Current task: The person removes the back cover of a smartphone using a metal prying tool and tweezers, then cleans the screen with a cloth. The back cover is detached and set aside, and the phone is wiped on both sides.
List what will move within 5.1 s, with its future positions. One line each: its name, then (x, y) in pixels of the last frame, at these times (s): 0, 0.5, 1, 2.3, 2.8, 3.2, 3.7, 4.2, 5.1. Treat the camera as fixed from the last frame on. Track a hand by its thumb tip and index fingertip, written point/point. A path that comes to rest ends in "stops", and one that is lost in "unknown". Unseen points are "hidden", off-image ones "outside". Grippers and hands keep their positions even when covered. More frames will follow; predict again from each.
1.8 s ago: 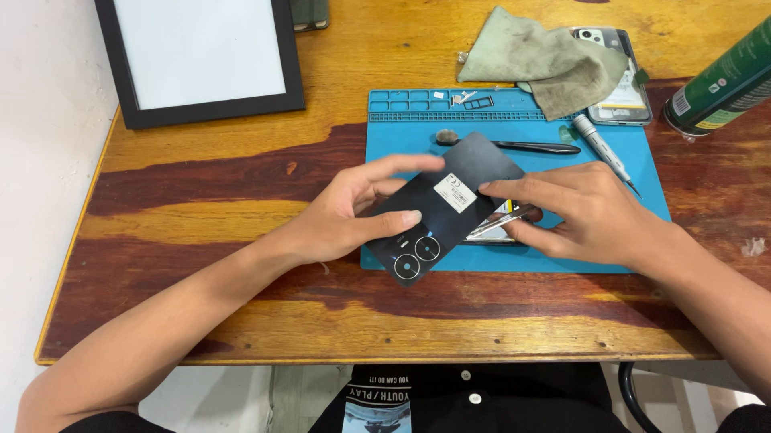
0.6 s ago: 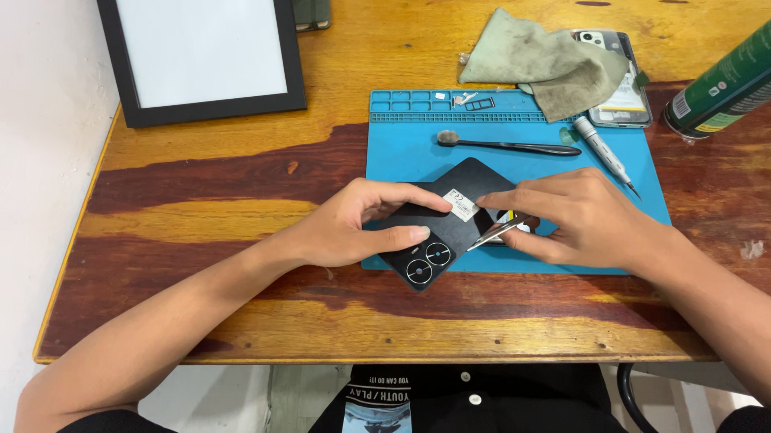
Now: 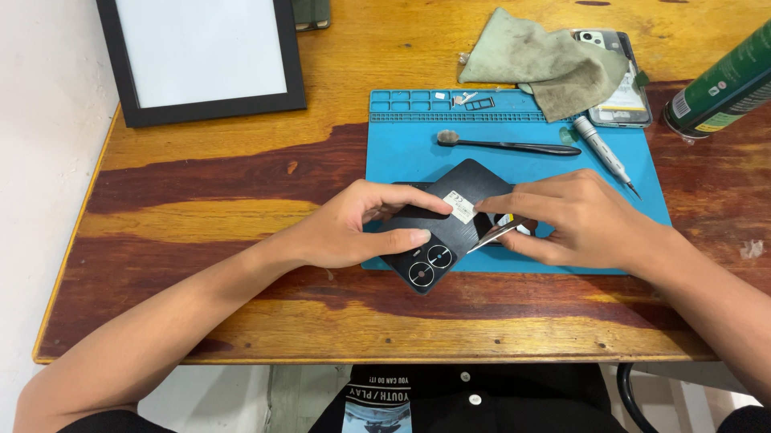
dark smartphone back cover: (447, 224) (446, 224) (446, 226) (447, 210) (449, 203) (451, 207) (452, 217) (453, 187) (412, 138)
thin metal prying tool: (505, 230) (504, 231) (504, 232) (496, 238) (534, 172) (530, 177) (525, 180) (526, 193) (527, 130)
left hand: (424, 240)/(449, 213) (424, 242)/(449, 215) (424, 243)/(450, 215) (417, 215)/(443, 202) (417, 207)/(443, 163) (419, 210)/(449, 170) (422, 220)/(450, 178) (384, 164)/(416, 131) (383, 149)/(398, 149)
right hand: (503, 235)/(484, 208) (502, 235)/(482, 211) (504, 238)/(483, 213) (500, 255)/(495, 214) (526, 180)/(552, 169) (520, 189)/(547, 176) (513, 192)/(521, 147) (499, 235)/(521, 148) (552, 152)/(550, 124)

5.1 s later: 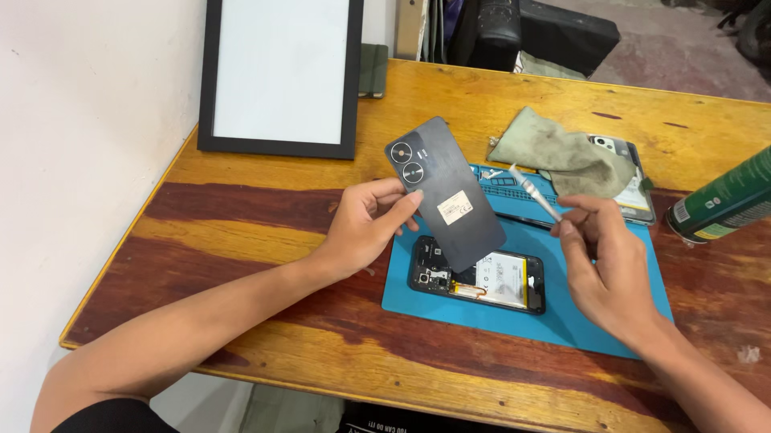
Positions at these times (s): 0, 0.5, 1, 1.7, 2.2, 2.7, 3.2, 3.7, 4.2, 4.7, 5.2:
dark smartphone back cover: (445, 195) (447, 203) (451, 213) (453, 215) (453, 217) (452, 220) (452, 221) (454, 222) (442, 220) (410, 256) (422, 269)
thin metal prying tool: (545, 204) (572, 198) (573, 213) (536, 219) (544, 220) (542, 222) (541, 223) (538, 223) (550, 217) (552, 231) (548, 284)
left hand: (419, 200)/(429, 202) (424, 210)/(430, 209) (425, 216)/(432, 219) (426, 216)/(429, 217) (426, 218)/(431, 217) (427, 219)/(435, 213) (429, 220)/(436, 214) (430, 221)/(436, 215) (414, 199)/(435, 194) (403, 188)/(465, 233) (421, 202)/(482, 239)
right hand: (565, 226)/(565, 202) (576, 257)/(562, 192) (565, 233)/(566, 212) (550, 238)/(543, 211) (559, 233)/(556, 212) (557, 235)/(551, 217) (552, 237)/(550, 218) (549, 238)/(546, 219) (560, 229)/(561, 208) (562, 240)/(562, 232) (529, 278)/(533, 266)

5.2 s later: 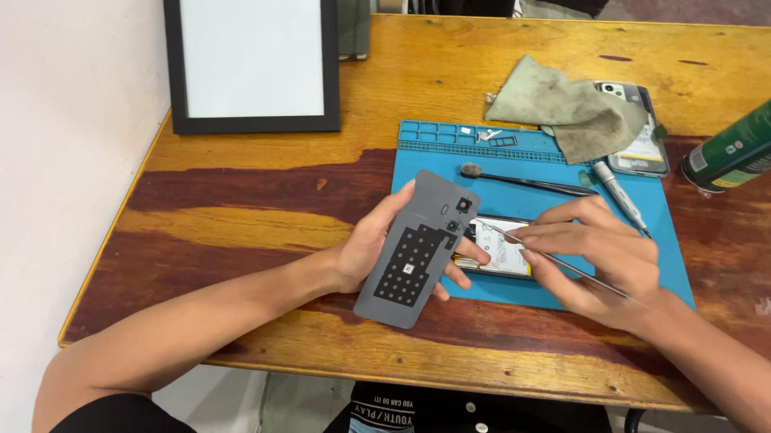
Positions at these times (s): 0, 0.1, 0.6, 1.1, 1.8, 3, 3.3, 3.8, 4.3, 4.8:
thin metal prying tool: (549, 257) (540, 261) (532, 269) (534, 270) (549, 270) (550, 265) (550, 265) (546, 266) (550, 265) (552, 256)
left hand: (410, 178)/(479, 212) (409, 178)/(481, 213) (410, 182)/(480, 218) (411, 184)/(479, 218) (411, 185)/(481, 220) (409, 184)/(482, 219) (409, 183)/(483, 221) (415, 187)/(483, 222) (408, 182)/(480, 217) (433, 202)/(476, 226)
right hand: (529, 252)/(533, 239) (523, 253)/(523, 243) (508, 267)/(502, 250) (510, 267)/(502, 252) (519, 260)/(516, 246) (526, 254)/(519, 244) (526, 253)/(519, 243) (523, 259)/(521, 250) (524, 256)/(519, 244) (528, 251)/(526, 233)

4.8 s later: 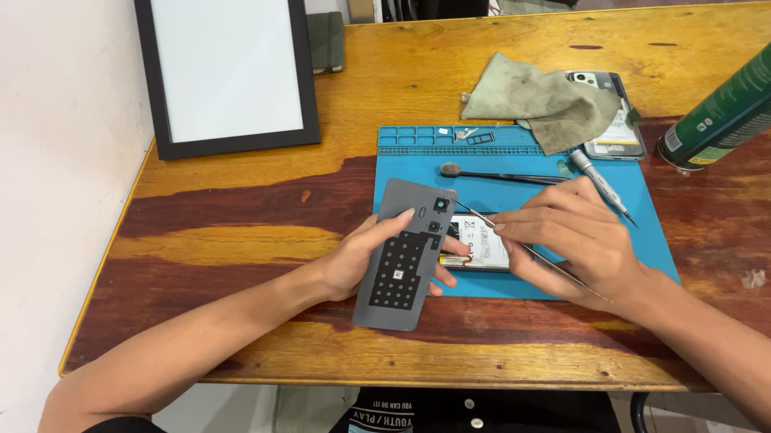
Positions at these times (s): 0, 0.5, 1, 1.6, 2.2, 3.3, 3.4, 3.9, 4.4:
thin metal prying tool: (530, 249) (530, 252) (529, 249) (531, 252) (525, 251) (515, 249) stops
left hand: (410, 205)/(458, 224) (408, 205)/(458, 214) (409, 204)/(460, 222) (408, 203)/(458, 205) (411, 203)/(458, 200) (410, 205)/(455, 235) stops

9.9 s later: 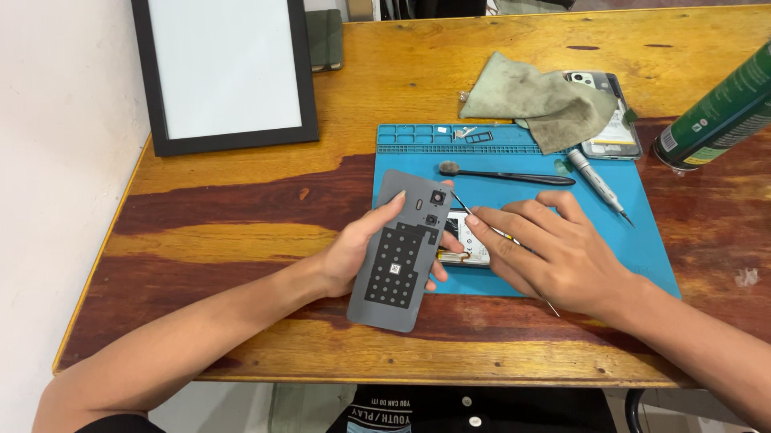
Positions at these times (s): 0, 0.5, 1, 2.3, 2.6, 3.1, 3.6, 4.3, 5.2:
right hand: (491, 252)/(474, 221) (491, 249)/(474, 219) (494, 242)/(476, 212) (491, 246)/(472, 210) (495, 237)/(474, 205) (489, 244)/(474, 209) (491, 251)/(471, 227) (491, 242)/(472, 214) (499, 236)/(482, 203)

